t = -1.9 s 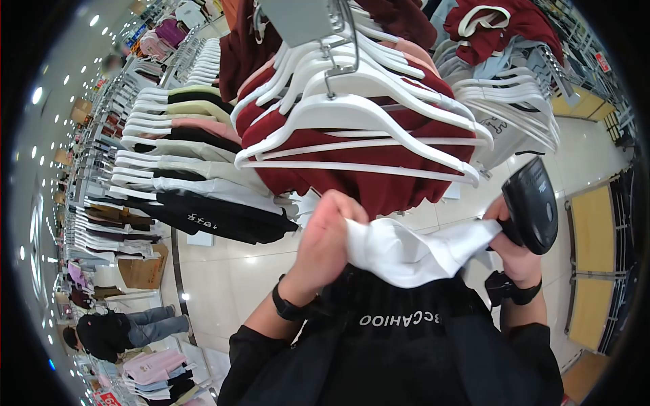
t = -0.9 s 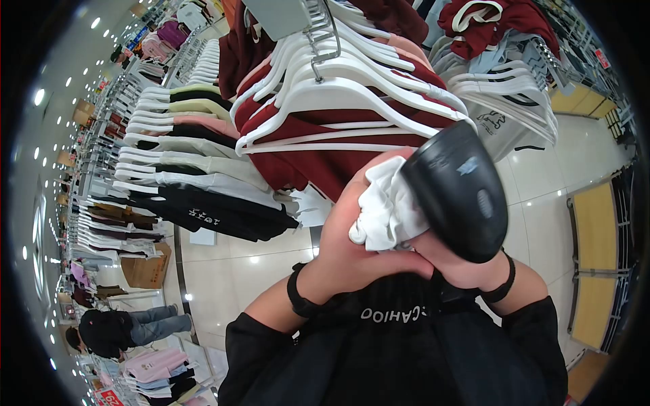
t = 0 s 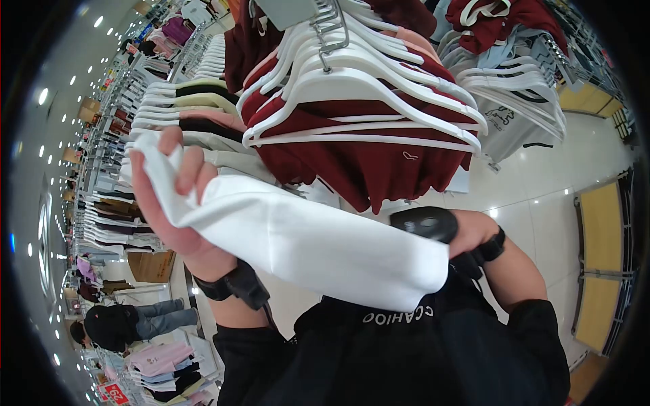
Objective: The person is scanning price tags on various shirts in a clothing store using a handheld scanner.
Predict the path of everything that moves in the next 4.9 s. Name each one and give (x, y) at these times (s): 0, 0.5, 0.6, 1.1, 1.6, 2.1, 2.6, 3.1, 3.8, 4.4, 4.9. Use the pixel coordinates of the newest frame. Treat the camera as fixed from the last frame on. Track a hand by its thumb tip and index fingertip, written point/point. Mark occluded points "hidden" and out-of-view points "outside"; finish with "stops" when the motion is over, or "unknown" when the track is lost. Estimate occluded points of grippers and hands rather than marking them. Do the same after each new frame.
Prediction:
black handheld barcode scanner: (425, 225) (432, 210) (435, 185) (472, 190) (426, 210) (481, 209) (393, 262) (409, 243) (449, 218) (568, 169) hidden
white shirt: (305, 242) (395, 270) (385, 245) (337, 218) (320, 226) (326, 205) (312, 199) (275, 209) (344, 212) (432, 225) (420, 148)
left hand: (133, 155)/(164, 142) (396, 283)/(412, 240) (384, 253)/(393, 220) (266, 201)/(311, 168) (265, 196)/(303, 163) (271, 196)/(304, 169) (267, 199)/(304, 167) (247, 210)/(286, 173) (280, 202)/(326, 167) (351, 287)/(360, 213) (277, 256)/(269, 179)
right hand: (432, 262)/(406, 238) (431, 246)/(393, 200) (437, 227)/(398, 167) (455, 233)/(440, 181) (419, 258)/(406, 216) (427, 221)/(419, 204) (388, 269)/(373, 242) (415, 274)/(410, 251) (401, 287)/(403, 190) (525, 209)/(538, 148) unknown

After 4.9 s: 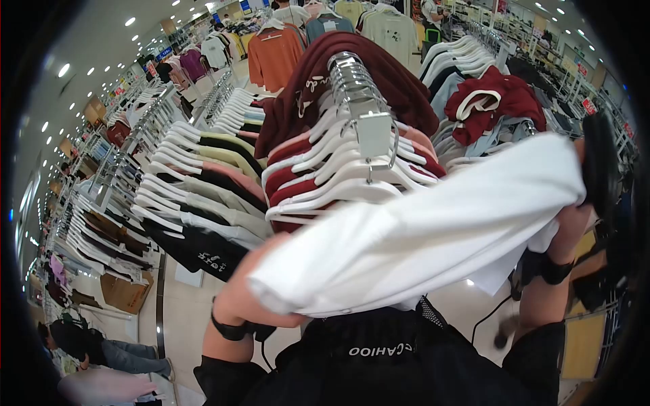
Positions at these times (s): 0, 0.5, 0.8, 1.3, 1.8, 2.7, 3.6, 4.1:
black handheld barcode scanner: (599, 162) outside (442, 44) (457, 88) (487, 193) (487, 198) (481, 240) (462, 282)
white shirt: (416, 233) (302, 23) (340, 50) (342, 54) (283, 138) stops
dark red shirt: (300, 221) (300, 221) (300, 221) (300, 221) (372, 228) (365, 237) (387, 264) (399, 301)
left hand: (308, 312)/(308, 251) (212, 68)/(194, 52) (278, 86)/(272, 70) (266, 116)/(235, 93) (294, 196)/(295, 187) (280, 210)/(289, 207) (324, 259)/(332, 262) (387, 313)/(387, 289)
right hand: (551, 179)/(564, 145) outside (430, 69)/(439, 49) (440, 105)/(453, 96) (464, 213)/(467, 194) (462, 216)/(467, 198) (463, 256)/(463, 246) (427, 306)/(437, 293)

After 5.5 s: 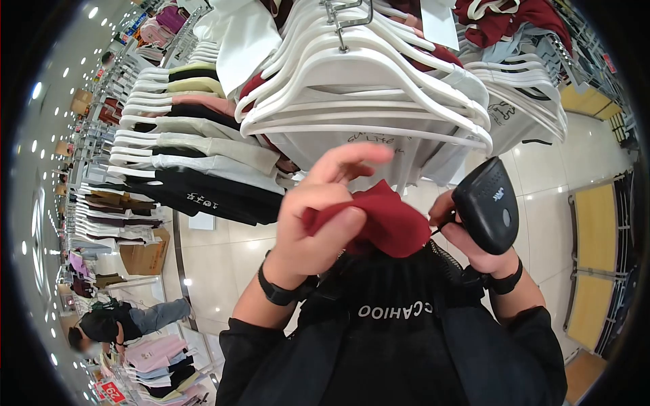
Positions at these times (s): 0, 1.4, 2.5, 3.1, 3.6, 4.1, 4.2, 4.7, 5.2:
black handheld barcode scanner: (487, 205) (424, 165) (442, 226) (420, 211) (546, 196) hidden hidden outside outside
dark red shirt: (381, 219) (355, 220) (310, 203) (370, 225) (419, 256) (382, 44) outside outside outside
left hand: (363, 203)/(372, 201) (381, 246)/(387, 208) (291, 189)/(316, 167) (388, 281)/(398, 207) (340, 302)/(355, 264) (191, 141)/(187, 76) (74, 54)/(108, 4) outside (201, 32)/(202, 33)
right hand: (446, 231)/(445, 213) (410, 227)/(379, 147) (459, 242)/(446, 223) (421, 240)/(413, 192) (528, 212)/(532, 179) unknown

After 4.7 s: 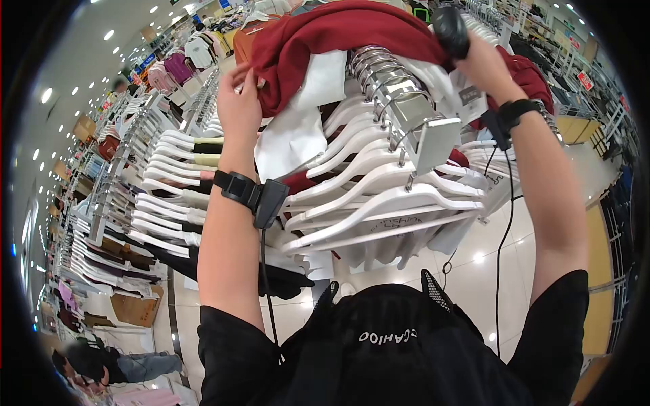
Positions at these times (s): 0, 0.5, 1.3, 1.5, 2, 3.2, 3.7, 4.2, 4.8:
black handheld barcode scanner: (451, 32) (484, 63) (503, 171) (508, 172) (519, 173) (522, 161) (517, 163) (508, 172) (510, 173)
dark red shirt: (340, 36) (278, 73) (263, 116) stops
light grey printed shirt: (391, 235) (391, 235) (391, 242) (388, 243) (387, 250) (394, 251) (402, 245) (396, 244) (393, 248)
left hand: (258, 64)/(248, 60) (238, 113)/(236, 111) (306, 205)/(307, 188) (306, 210)/(309, 203) (298, 234)/(299, 225) (311, 245)/(311, 238) (308, 231)/(302, 216) (292, 223)/(292, 212) (299, 234)/(306, 228)
right hand: (457, 55)/(460, 33) (467, 79)/(475, 73) (486, 191)/(486, 173) (491, 193)/(490, 173) (499, 194)/(501, 168) (503, 184)/(504, 159) (501, 185)/(502, 163) (492, 194)/(491, 172) (492, 196)/(495, 175)

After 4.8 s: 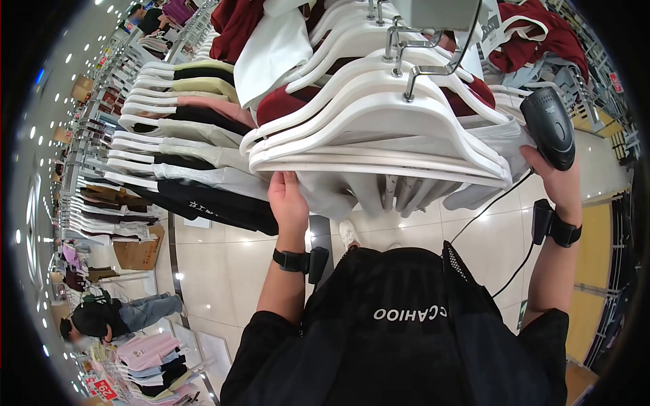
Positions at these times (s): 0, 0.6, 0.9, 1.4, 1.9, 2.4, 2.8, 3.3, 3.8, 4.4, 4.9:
black handheld barcode scanner: (548, 127) (549, 124) (530, 130) (509, 202) (524, 235) (503, 242) (480, 242) (456, 242) (479, 261) (474, 227) (428, 226)
light grey printed shirt: (396, 188) (416, 194) (416, 198) (417, 203) (437, 245) (401, 250) (515, 352) (389, 277) (428, 302) (344, 229) (346, 229)
left hand: (285, 163)/(294, 155) (324, 183)/(335, 183) (351, 188)/(360, 193) (349, 192)/(356, 197) (373, 252)/(370, 243) (415, 252)/(392, 227) (512, 378)/(544, 284) (366, 299)/(324, 189) (408, 311)/(438, 274) (300, 215)/(343, 203) (301, 206)/(338, 189)
right hand: (525, 148)/(531, 124) (528, 146)/(536, 123) (509, 158)/(513, 130) (491, 217)/(498, 201) (493, 261)/(500, 236) (477, 261)/(472, 226) (422, 256)/(413, 233) (453, 271)/(433, 244) (484, 300)/(438, 269) (465, 255)/(457, 229) (422, 253)/(416, 233)

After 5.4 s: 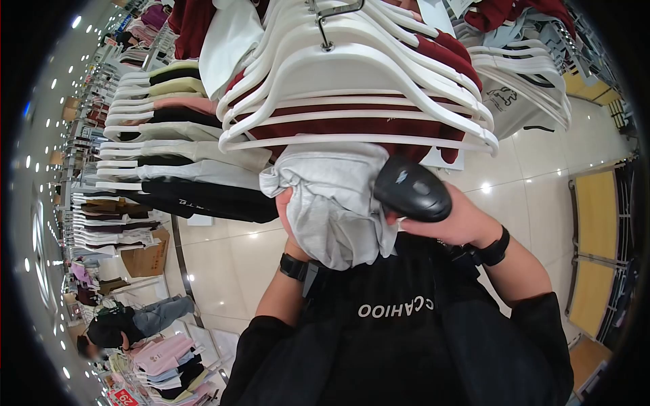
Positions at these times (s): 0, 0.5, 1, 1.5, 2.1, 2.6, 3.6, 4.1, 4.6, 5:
black handheld barcode scanner: (412, 190) (451, 175) (447, 196) (428, 183) (383, 175) (424, 230) (534, 202) (585, 204) hidden hidden
light grey printed shirt: (330, 203) (317, 199) (295, 233) (327, 215) (313, 186) (291, 185) (413, 228) (428, 238) hidden hidden
left hand: (282, 186)/(314, 158) (270, 203)/(297, 162) (255, 205)/(283, 170) (269, 218)/(310, 175) (343, 212)/(340, 180) (323, 201)/(317, 178) (365, 261)/(353, 206) (349, 293)/(365, 242) (45, 152)/(56, 75) unknown
right hand: (404, 227)/(394, 207) (443, 207)/(434, 180) (437, 229)/(432, 191) (400, 252)/(388, 190) (381, 221)/(376, 178) (426, 264)/(425, 240) (502, 224)/(505, 183) (579, 184)/(569, 150) unknown

